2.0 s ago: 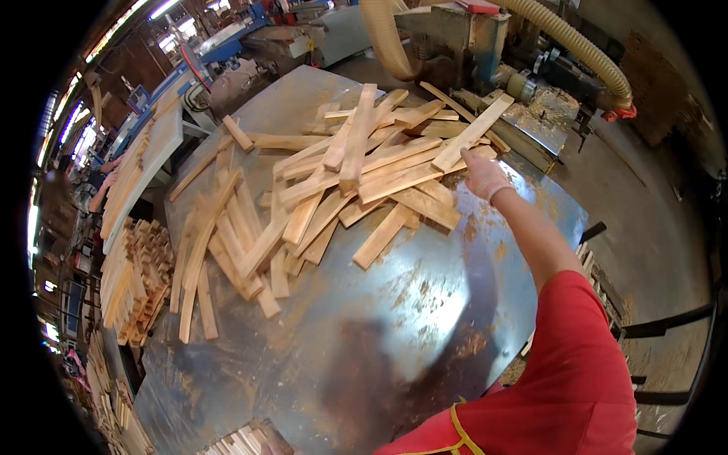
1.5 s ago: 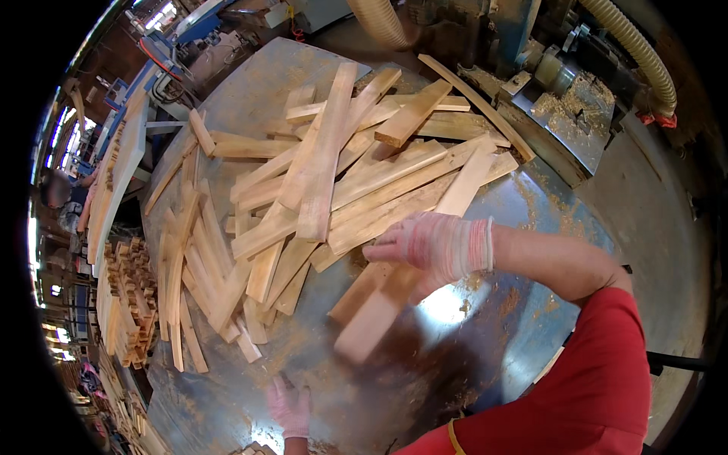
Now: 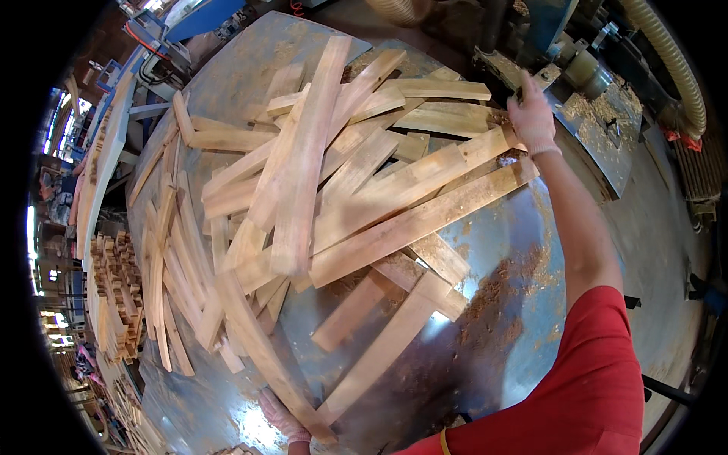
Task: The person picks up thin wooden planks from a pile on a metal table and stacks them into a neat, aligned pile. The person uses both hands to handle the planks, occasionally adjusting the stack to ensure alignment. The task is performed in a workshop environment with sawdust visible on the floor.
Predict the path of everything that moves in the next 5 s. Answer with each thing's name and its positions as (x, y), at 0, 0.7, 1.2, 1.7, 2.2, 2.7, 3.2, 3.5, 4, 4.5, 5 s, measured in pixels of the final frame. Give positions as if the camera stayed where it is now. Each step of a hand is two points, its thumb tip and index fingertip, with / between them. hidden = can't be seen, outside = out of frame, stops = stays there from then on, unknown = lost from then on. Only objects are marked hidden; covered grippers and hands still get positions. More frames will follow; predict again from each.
pale curved wooden plank: (381, 350) (381, 350) (381, 350) (381, 350) outside (324, 442) outside outside outside hidden hidden
curved wooden plank: (267, 353) (274, 350) (280, 355) (268, 451) outside outside outside outside hidden hidden hidden
pale curved wooden plank: (309, 154) (340, 148) (385, 185) (340, 386) (311, 438) (311, 438) (281, 403) (273, 416) outside outside outside
broad curved wooden plank: hidden (265, 236) (296, 176) (275, 349) (248, 404) stops
long wooden plank: hidden hidden hidden (314, 392) (322, 451) (293, 428) outside outside outside stops
tan curved wooden plank: hidden hidden hidden (299, 404) outside outside outside outside outside outside outside
tan curved wooden plank: hidden hidden hidden hidden hidden hidden (298, 401) (298, 401) (298, 401) (298, 401) (300, 419)
left hand: (279, 398)/(264, 389) (313, 389)/(294, 375) (317, 384)/(309, 377) (284, 453)/(280, 449) outside outside outside outside outside outside outside
right hand: (508, 95)/(520, 72) (341, 79)/(353, 72) (355, 136)/(362, 133) (348, 351)/(356, 331) outside (332, 436)/(317, 418) (317, 403)/(307, 384) (321, 418)/(305, 386) outside outside/(337, 444) (329, 451)/(326, 434)

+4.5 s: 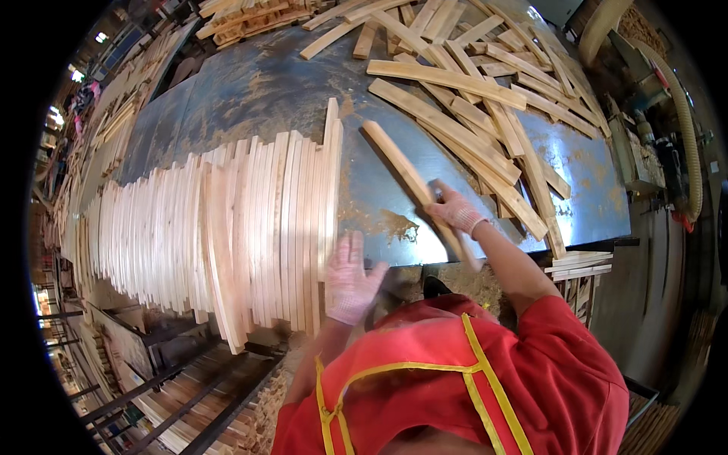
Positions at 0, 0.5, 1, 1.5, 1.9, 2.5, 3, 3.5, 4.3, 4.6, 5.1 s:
broad curved wooden plank: (447, 80) (447, 80) (447, 80) (447, 80) (429, 78) (365, 191) (370, 194) (370, 194) hidden hidden hidden
tan curved wooden plank: (415, 188) (371, 205) (337, 213) (339, 204) (339, 204) hidden hidden hidden hidden hidden hidden
tan curved wooden plank: (446, 127) (431, 143) (348, 205) (347, 205) (347, 205) hidden hidden hidden hidden hidden hidden
tan curved wooden plank: (489, 179) (489, 179) (489, 179) (427, 194) (384, 203) (356, 202) (350, 200) (350, 200) hidden hidden hidden
knotty wooden plank: hidden hidden hidden (492, 94) (492, 94) (492, 94) (488, 106) (492, 132) (360, 208) stops
yellowish wooden plank: hidden hidden (536, 175) (536, 175) (536, 175) (536, 175) (536, 175) (513, 139) (375, 209) (367, 209) (367, 209)
flat wooden plank: hidden hidden hidden (511, 144) (511, 144) (511, 144) (511, 144) (511, 144) (511, 144) (511, 144) (476, 129)
left hand: (383, 262)/(357, 234) (377, 259)/(367, 243) (354, 280)/(332, 257) (407, 259)/(397, 245) (404, 256)/(400, 253) (380, 263)/(358, 237) (425, 261)/(408, 236) (467, 205)/(442, 178) (276, 297)/(266, 277) (243, 321)/(215, 307) (405, 270)/(393, 237)
right hand: (424, 210)/(434, 191) (445, 176)/(453, 162) (372, 216)/(376, 204) (437, 195)/(430, 190) (485, 119)/(489, 105) (370, 267)/(369, 256) (494, 167)/(500, 160) (506, 161)/(518, 143) (375, 243)/(384, 229) (463, 160)/(471, 140) (475, 130)/(474, 106)

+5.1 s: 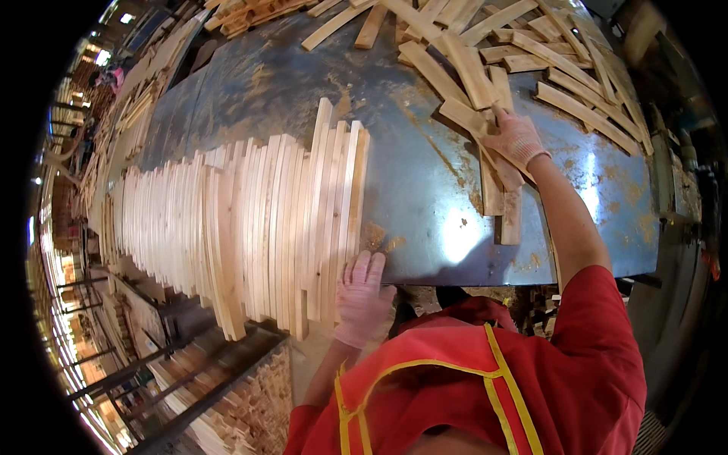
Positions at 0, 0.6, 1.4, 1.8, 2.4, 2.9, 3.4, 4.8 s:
flat wooden plank: (489, 136) (392, 172) (360, 205) (351, 208) hidden hidden hidden hidden
long curved wooden plank: (544, 199) (436, 224) (378, 213) (377, 222) (377, 222) hidden hidden hidden
short wooden plank: (469, 71) (469, 71) (469, 71) (466, 59) (410, 248) (376, 255) (376, 255) hidden
pair of curved wooden planks: (500, 182) (500, 182) (500, 182) (500, 182) (500, 182) (493, 127) (472, 176) (388, 205)
long curved wooden plank: hidden (544, 192) (544, 192) (544, 192) (544, 192) (544, 192) (547, 183) (403, 238)
left hand: (389, 286)/(377, 254) (420, 244)/(411, 229) (377, 279)/(353, 255) (333, 229)/(318, 228) (285, 270)/(271, 261) (254, 277)/(225, 263) (431, 281)/(423, 244) (411, 312)/(371, 270)
right hand: (491, 135)/(494, 105) (428, 201)/(431, 186) (357, 144)/(359, 113) (464, 93)/(477, 64) (406, 297)/(421, 256) (485, 192)/(507, 166) (517, 208)/(530, 186) (397, 235)/(411, 206)

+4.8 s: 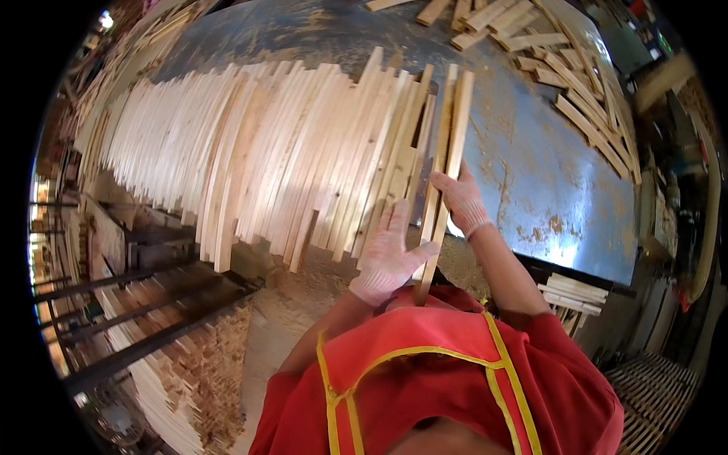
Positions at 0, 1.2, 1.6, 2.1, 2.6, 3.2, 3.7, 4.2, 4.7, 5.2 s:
bunch of pale wooden planks: (370, 171) (383, 160) (407, 154) (427, 140) (448, 114) (398, 174) (382, 176) (381, 169) (368, 167) (368, 167)
left hand: (431, 248)/(398, 199) (305, 250)/(319, 249) (352, 174)/(321, 173) (405, 150)/(367, 136) (359, 111)/(378, 79) (310, 190)/(318, 168) (302, 249)/(316, 250) (270, 167)/(277, 168) (233, 215)/(218, 182) (290, 212)/(266, 181)
right hand: (432, 171)/(443, 154) (450, 156)/(459, 148) (466, 139)/(466, 133) (483, 142)/(483, 132) (512, 122)/(514, 108) (472, 189)/(474, 169) (434, 184)/(428, 163) (437, 188)/(434, 169) (427, 191)/(423, 171) (419, 76)/(421, 58)

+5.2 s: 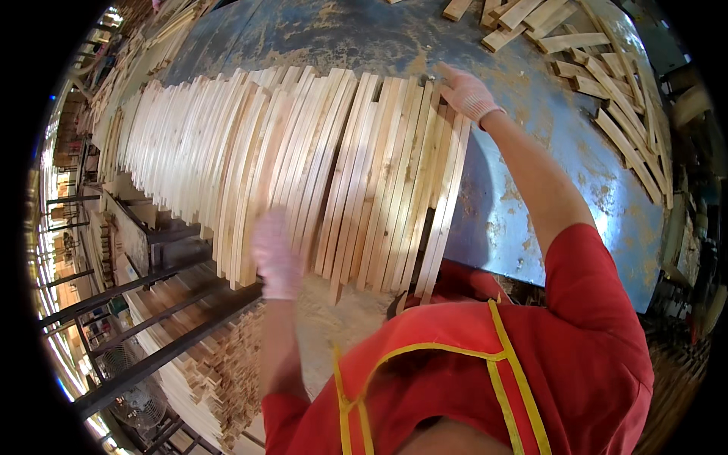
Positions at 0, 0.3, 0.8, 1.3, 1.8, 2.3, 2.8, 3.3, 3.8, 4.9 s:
bundle of tan curved planks: hidden hidden (250, 184) (250, 184) (264, 194) (275, 181) (235, 69) (280, 30) (357, 173) (469, 452)
left hand: (307, 237)/(281, 206) (432, 229)/(404, 195) (290, 198)/(263, 171) (269, 228)/(244, 204) (241, 271)/(216, 258) (243, 172)/(230, 177) (160, 132)/(154, 117) (214, 149)/(211, 125) (272, 277)/(261, 227) outside/(486, 443)
right hand: (443, 83)/(445, 61) (455, 71)/(451, 56) (422, 184)/(457, 154) (408, 145)/(422, 146) (286, 202)/(305, 182) (279, 184)/(297, 178) (205, 108)/(211, 59) (267, 138)/(272, 107) (319, 335)/(363, 303) (447, 454)/(448, 451)

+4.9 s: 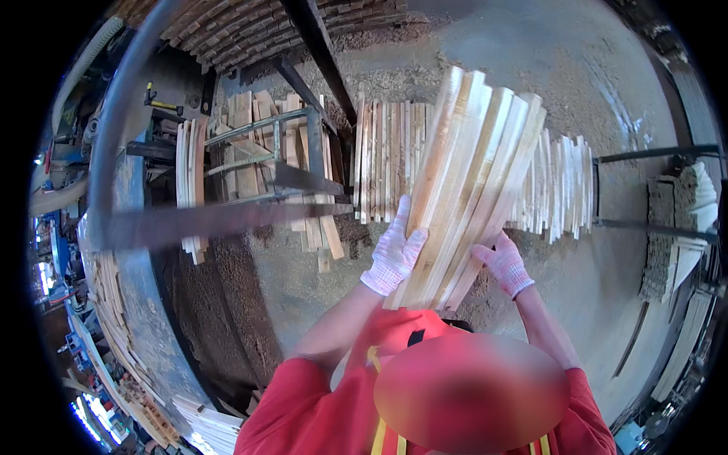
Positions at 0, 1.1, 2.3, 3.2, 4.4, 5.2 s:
bundle of tan curved planks: (466, 188) (406, 174) (382, 169) (382, 169) hidden hidden
pale wooden slat: hidden hidden (484, 207) (339, 253) (317, 188) (328, 191)
brown-patched wooden plank: hidden hidden hidden (328, 189) (350, 220) (382, 228)
left hand: (427, 234)/(398, 198) (391, 155)/(373, 142) (482, 205)/(466, 161) (346, 245)/(344, 247) (304, 225)/(287, 227) (304, 245)/(313, 239)
right hand: (471, 250)/(479, 233) (438, 203)/(435, 198) (523, 272)/(526, 225) (477, 239)/(481, 218) (381, 254)/(371, 235) (419, 255)/(408, 237)

